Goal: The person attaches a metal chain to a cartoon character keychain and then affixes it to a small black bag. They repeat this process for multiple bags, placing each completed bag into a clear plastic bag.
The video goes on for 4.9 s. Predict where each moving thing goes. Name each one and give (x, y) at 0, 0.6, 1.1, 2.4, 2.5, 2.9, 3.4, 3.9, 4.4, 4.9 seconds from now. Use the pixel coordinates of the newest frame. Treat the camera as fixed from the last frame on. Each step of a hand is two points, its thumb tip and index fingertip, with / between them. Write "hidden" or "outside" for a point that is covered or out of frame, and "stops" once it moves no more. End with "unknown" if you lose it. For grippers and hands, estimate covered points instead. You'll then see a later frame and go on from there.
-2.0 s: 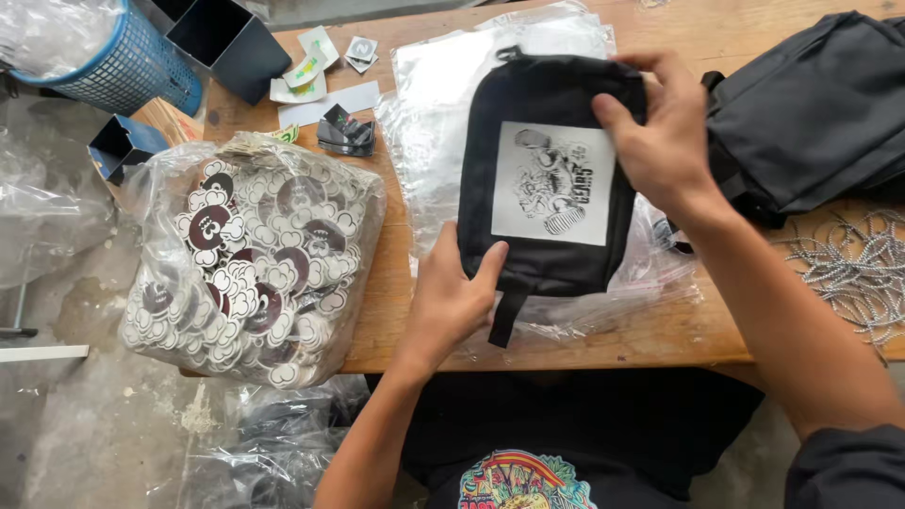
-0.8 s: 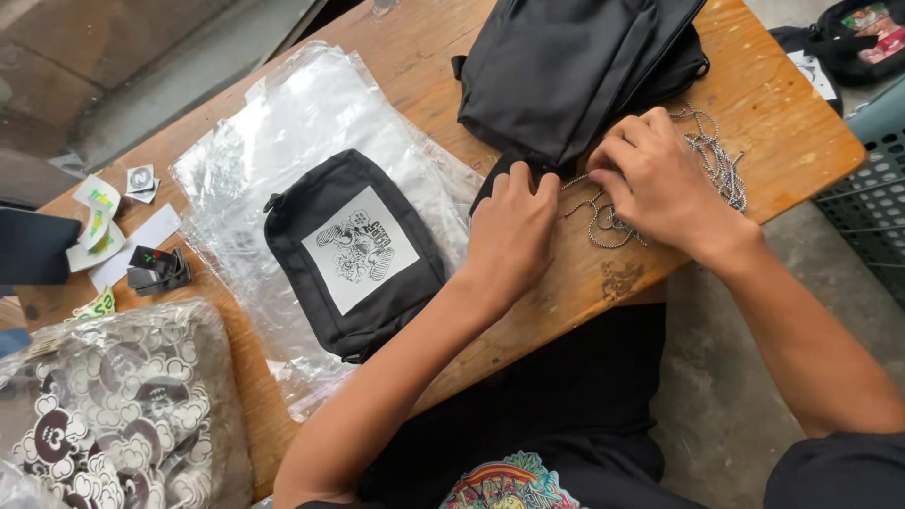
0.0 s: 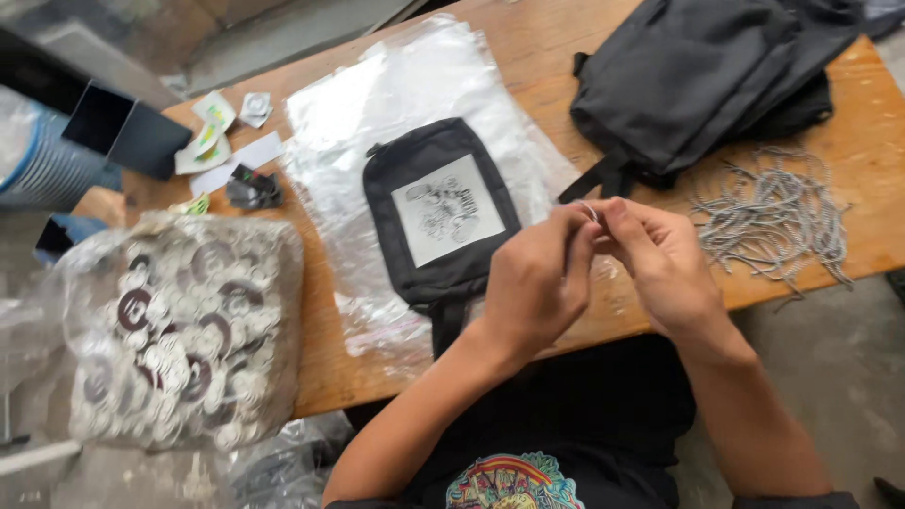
metal ball chain: (588, 213) hidden hidden (469, 159) (469, 163) (470, 166) (460, 165) (474, 167) (507, 155) (498, 163)
cartoon skull-and-crossbones tag: hidden hidden (89, 337) (429, 159) (432, 161) (435, 167) (439, 168) (445, 169) (427, 200) (494, 191)
left hand: (595, 227)/(591, 233) (236, 349)/(239, 350) (53, 378)/(57, 382) (432, 162)/(413, 179) (438, 165)/(418, 185) (442, 173)/(417, 190) (445, 177)/(417, 191) (439, 181)/(409, 197) (448, 193)/(422, 205) (414, 236)/(426, 217)
right hand: (612, 201)/(577, 206) (212, 264)/(223, 257) (131, 330)/(135, 294) (472, 162)/(478, 166) (474, 164)/(479, 169) (475, 164)/(481, 172) (465, 161)/(463, 162) (489, 145)/(481, 141) (521, 100)/(532, 104) (498, 159)/(500, 152)

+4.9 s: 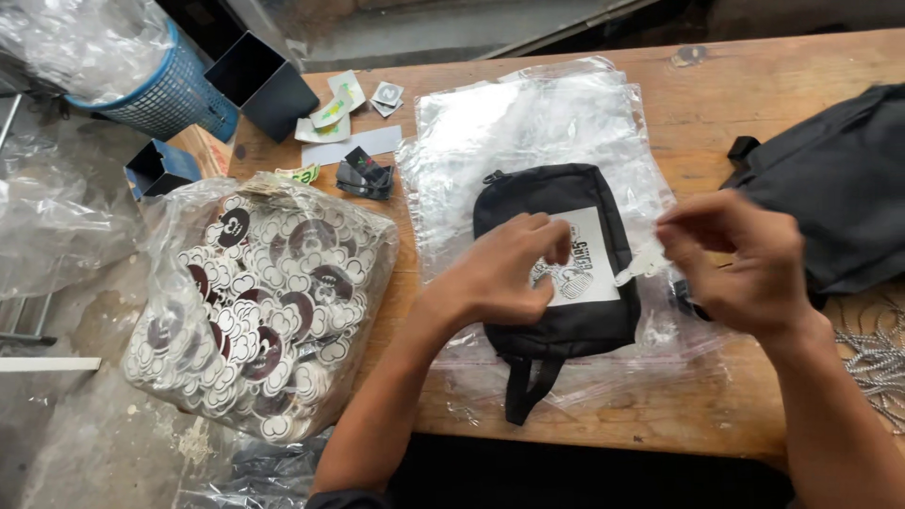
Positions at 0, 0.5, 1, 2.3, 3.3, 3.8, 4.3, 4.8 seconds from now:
metal ball chain: (659, 235) (628, 302) hidden (552, 347) (559, 364) (559, 363) (558, 368) (552, 383)
cartoon skull-and-crossbones tag: (645, 262) (637, 283) (618, 321) (588, 351) (587, 352) (571, 403) (577, 405) (570, 400)
left hand: (540, 282)/(558, 266) (508, 369)/(523, 356) (540, 391)/(536, 368) (542, 352)/(541, 348) (556, 366)/(541, 360) (546, 366)/(540, 346) (553, 370)/(552, 372) (552, 385)/(557, 384)
right hand: (661, 231)/(667, 224) (633, 313)/(639, 315) (567, 383)/(575, 378) (615, 353)/(597, 349) (562, 370)/(556, 351) (564, 360)/(561, 368) (565, 367)/(560, 376) (560, 382)/(557, 397)

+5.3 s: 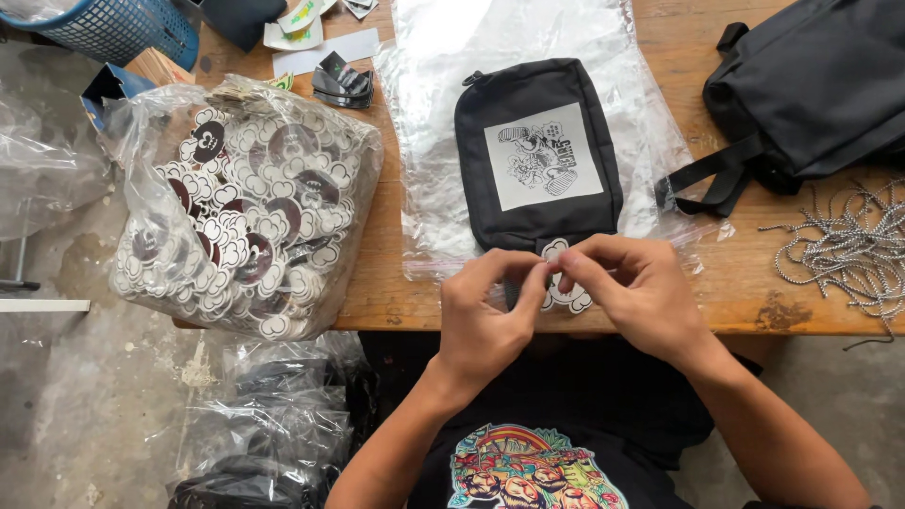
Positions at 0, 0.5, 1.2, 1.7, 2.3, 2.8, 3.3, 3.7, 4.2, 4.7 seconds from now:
metal ball chain: (552, 263) (538, 262) (547, 268) (545, 261) (551, 263) (536, 266) (532, 276) (526, 256) (524, 258) (524, 244)
cartoon skull-and-crossbones tag: (566, 280) (558, 273) (563, 270) (561, 274) (563, 268) (567, 266) (570, 232) (532, 191) (539, 204) (517, 188)
left hand: (548, 265)/(549, 264) (535, 267)/(541, 270) (540, 263)/(544, 271) (532, 261)/(535, 263) (529, 256)/(530, 261) (522, 265)/(526, 265) (544, 294)/(519, 253) (542, 292)/(509, 256) (533, 299)/(506, 269) (543, 307)/(519, 277)
right hand: (563, 252)/(553, 277) (546, 262)/(534, 268) (554, 268)/(554, 265) (568, 250)/(564, 250) (583, 235)/(578, 233) (565, 287)/(584, 229) (588, 213)/(585, 221) (566, 173)/(553, 188) (572, 189)/(548, 181) (534, 220)/(534, 159)

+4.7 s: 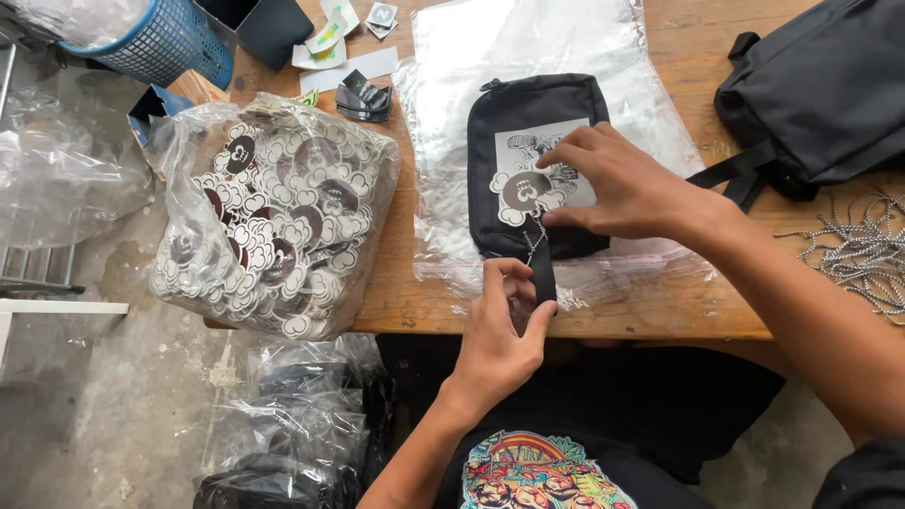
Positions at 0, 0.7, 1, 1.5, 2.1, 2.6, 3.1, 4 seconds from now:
small black pouch with white cartoon patch: (539, 167) (552, 169) (565, 116) (740, 172) (816, 276) (700, 303) (618, 169) (567, 109)
metal ball chain: (534, 246) (549, 237) (589, 216) (745, 304) (836, 380) (765, 379) hidden hidden
cartoon skull-and-crossbones tag: (527, 192) (529, 186) (544, 153) (704, 223) (780, 316) (696, 329) (637, 242) (553, 119)
clear plastic bag: hidden hidden hidden (528, 159) (540, 143) (557, 129) (572, 134) (561, 140)
left hand: (552, 306)/(528, 278) (515, 175)/(473, 177) (517, 151)/(517, 137) (595, 218)/(579, 225) (536, 226)/(529, 231) (584, 181)/(569, 187) (631, 209)/(651, 196) (482, 239)/(475, 179)
right hand: (544, 223)/(544, 165) (556, 192)/(635, 166) (670, 156)/(674, 112) (718, 312)/(746, 236) (843, 315)/(868, 240) (741, 324)/(739, 279) (645, 180)/(655, 172) (595, 149)/(593, 137)

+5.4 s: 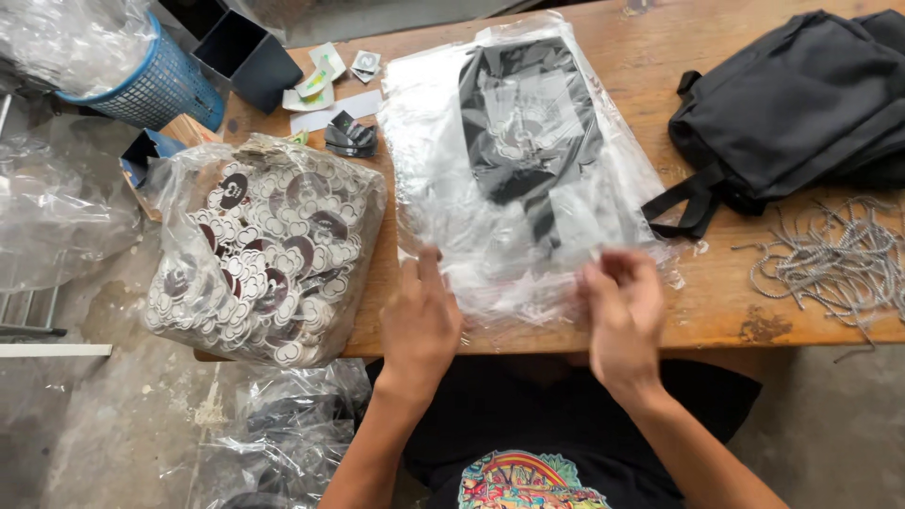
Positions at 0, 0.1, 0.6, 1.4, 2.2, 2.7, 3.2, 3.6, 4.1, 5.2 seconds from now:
small black pouch with white cartoon patch: (529, 120) (529, 120) (529, 120) (529, 120) (529, 120) (529, 120) (529, 120) (529, 120) (536, 148) (537, 189)
cartoon skull-and-crossbones tag: (516, 139) (516, 139) (516, 139) (516, 139) (516, 139) (516, 139) (516, 139) (516, 139) (525, 167) (528, 213)
clear plastic bag: (530, 170) (529, 166) (528, 165) (528, 165) (528, 165) (534, 153) (534, 146) (533, 163) (535, 181) (533, 200)
small black printed card: hidden hidden hidden hidden (580, 245) (551, 242) (546, 162) (542, 107) (545, 134) (538, 172)
left hand: (443, 282)/(441, 256) (447, 289)/(439, 265) (341, 273)/(333, 264) (328, 135)/(323, 134) (568, 272)/(551, 225) (520, 197)/(528, 184) (533, 191)/(542, 181) (456, 273)/(452, 240) (432, 308)/(434, 294) (431, 297)/(470, 288)
right hand: (594, 266)/(608, 255) (597, 289)/(609, 290) (430, 278)/(439, 269) (346, 124)/(360, 119) (617, 282)/(617, 264) (550, 265)/(546, 228) (517, 176)/(536, 144) (597, 250)/(628, 244) (654, 275)/(662, 273) (641, 251)/(611, 254)

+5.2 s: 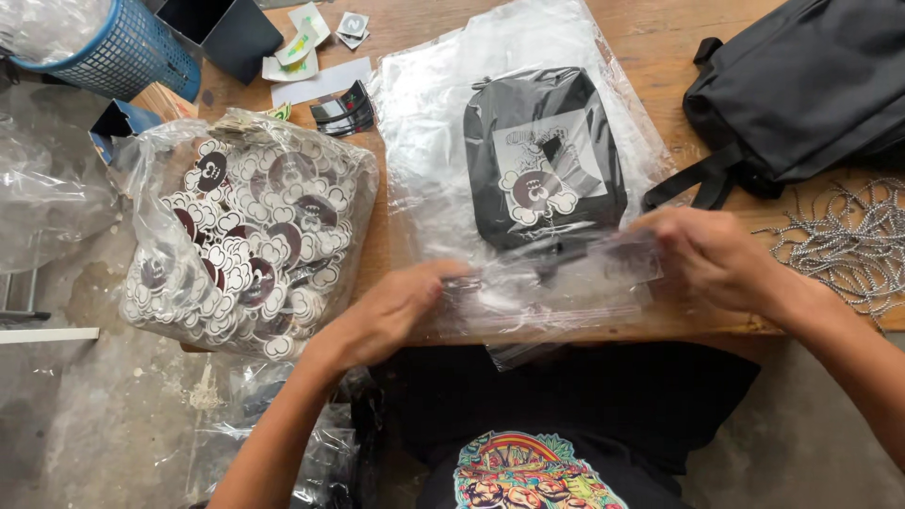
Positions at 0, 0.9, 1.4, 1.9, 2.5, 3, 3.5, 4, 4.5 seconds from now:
small black pouch with white cartoon patch: (544, 163) (548, 158) (550, 160) (551, 158) (548, 156) (551, 150) (509, 112) (196, 471) outside
clear plastic bag: (544, 177) (530, 160) (535, 163) (548, 155) (546, 155) (547, 152) (485, 135) outside outside
left hand: (437, 286)/(476, 273) (428, 190)/(417, 211) (435, 186)/(421, 208) (563, 264)/(541, 169) (504, 260)/(515, 173) (511, 206)/(523, 132) (307, 171)/(255, 129) outside outside
right hand: (662, 233)/(626, 234) (626, 159)/(652, 180) (562, 222)/(584, 155) (562, 225)/(592, 153) (559, 221)/(592, 156) (558, 214)/(547, 174) (578, 161)/(568, 108) outside/(271, 495) outside

